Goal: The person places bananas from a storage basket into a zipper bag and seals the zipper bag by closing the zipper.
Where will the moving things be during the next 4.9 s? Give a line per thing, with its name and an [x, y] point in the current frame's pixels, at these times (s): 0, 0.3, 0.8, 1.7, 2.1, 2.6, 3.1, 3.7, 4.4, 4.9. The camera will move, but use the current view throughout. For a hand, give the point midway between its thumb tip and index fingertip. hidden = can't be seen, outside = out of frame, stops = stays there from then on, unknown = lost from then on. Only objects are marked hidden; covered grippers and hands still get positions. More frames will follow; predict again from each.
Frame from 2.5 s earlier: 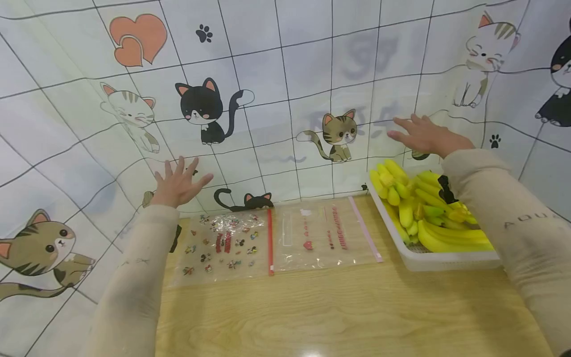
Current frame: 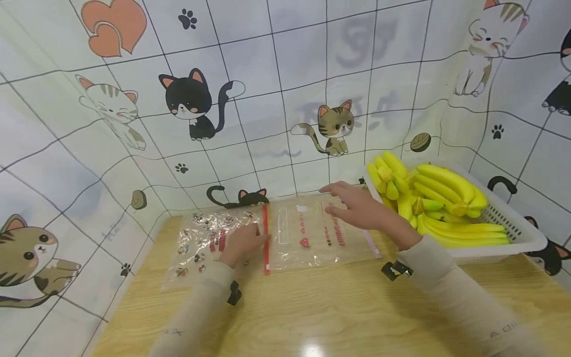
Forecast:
clear cartoon-print bag with red zipper: [217, 244] [216, 245] [211, 247] [246, 242] [257, 248] [261, 253] [264, 253] [271, 257] [277, 258] [279, 257]
left hand: [267, 239] [265, 241] [256, 236] [286, 226] [297, 229] [303, 232] [303, 236] [296, 234] [297, 233] [284, 230]
right hand: [327, 201] [321, 212] [317, 218] [305, 221] [300, 223] [299, 228] [310, 228] [310, 233] [314, 239] [320, 242]

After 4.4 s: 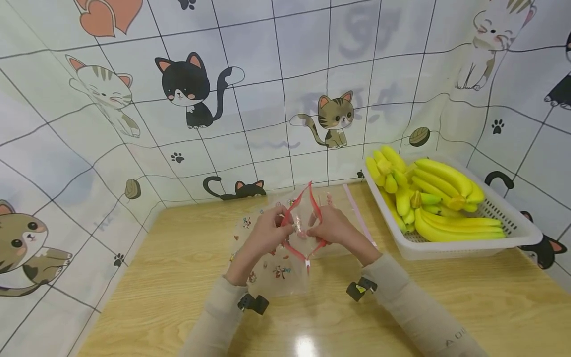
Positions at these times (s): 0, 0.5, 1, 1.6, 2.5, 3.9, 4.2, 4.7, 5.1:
clear cartoon-print bag with red zipper: [277, 250] [279, 249] [283, 241] [283, 241] [277, 237] [274, 236] [274, 236] [273, 235] [270, 233]
left hand: [296, 226] [283, 222] [269, 214] [275, 211] [274, 207] [275, 208] [275, 208] [274, 208] [270, 205]
right hand: [312, 232] [318, 235] [324, 238] [317, 236] [314, 209] [384, 173] [389, 167] [388, 155] [379, 146]

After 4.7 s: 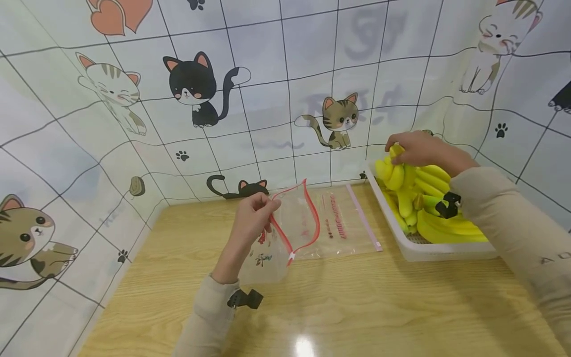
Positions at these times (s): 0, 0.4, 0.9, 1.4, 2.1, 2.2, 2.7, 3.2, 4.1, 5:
clear cartoon-print bag with red zipper: [277, 234] [274, 232] [265, 225] [256, 224] [267, 227] [271, 226] [282, 238] [283, 243] [264, 237] [263, 237]
small yellow banana bunch: [392, 170] [387, 163] [364, 147] [354, 136] [324, 132] [313, 132] [278, 136] [271, 147] [285, 164] [282, 194]
left hand: [279, 207] [275, 204] [251, 192] [236, 181] [245, 187] [250, 188] [264, 194] [268, 196] [263, 191] [258, 195]
right hand: [392, 156] [384, 147] [363, 133] [354, 124] [329, 118] [320, 117] [297, 99] [300, 113] [313, 133] [289, 171]

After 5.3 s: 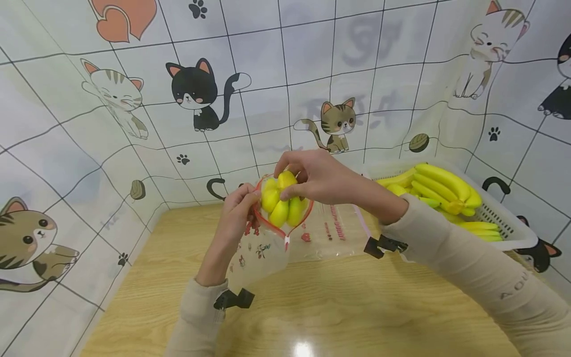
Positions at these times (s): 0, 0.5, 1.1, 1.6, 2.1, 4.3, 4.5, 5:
small yellow banana bunch: [284, 201] [278, 201] [261, 255] stops
large yellow banana bunch: [445, 187] [445, 187] [445, 187] [445, 187] [445, 187] [446, 188] [451, 187] [448, 176]
left hand: [261, 198] [261, 196] [255, 193] [245, 191] [246, 191] [256, 195] stops
right hand: [283, 187] [280, 199] [287, 189] [315, 178] [356, 164] [452, 189] [453, 184] [448, 166]

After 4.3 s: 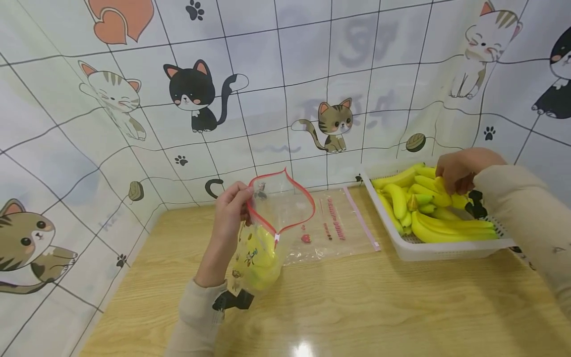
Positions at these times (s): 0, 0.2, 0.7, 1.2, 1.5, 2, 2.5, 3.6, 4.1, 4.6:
clear cartoon-print bag with red zipper: [265, 234] [266, 233] [265, 234] [264, 235] [263, 235] [263, 237] [255, 244] [260, 247] [259, 248] [265, 242]
large yellow banana bunch: [441, 187] [445, 186] [443, 175] [388, 166] [350, 159] [308, 172] [278, 206] [267, 203] [260, 207] [269, 234]
right hand: [448, 189] [449, 183] [444, 165] [404, 155] [377, 147] [351, 153] [329, 181] [292, 195] [280, 199] [293, 192]

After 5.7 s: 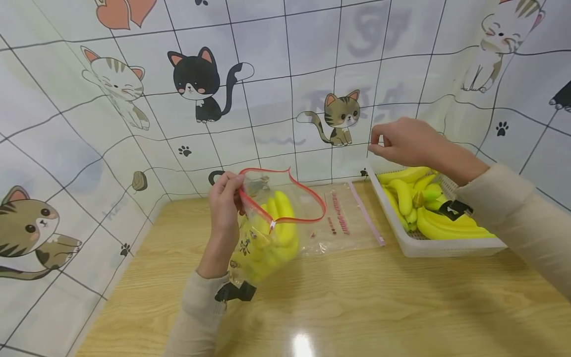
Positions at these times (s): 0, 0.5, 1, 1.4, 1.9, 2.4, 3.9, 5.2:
large yellow banana bunch: [278, 224] [279, 224] [277, 223] [276, 223] [275, 223] [277, 223] [280, 224] [281, 237]
single yellow banana with green stem: [406, 176] [406, 176] [406, 176] [406, 165] [387, 169] [401, 154] [298, 178] [271, 201]
right hand: [375, 149] [386, 158] [384, 179] [385, 179] [389, 164] [401, 134] [326, 173] [279, 211]

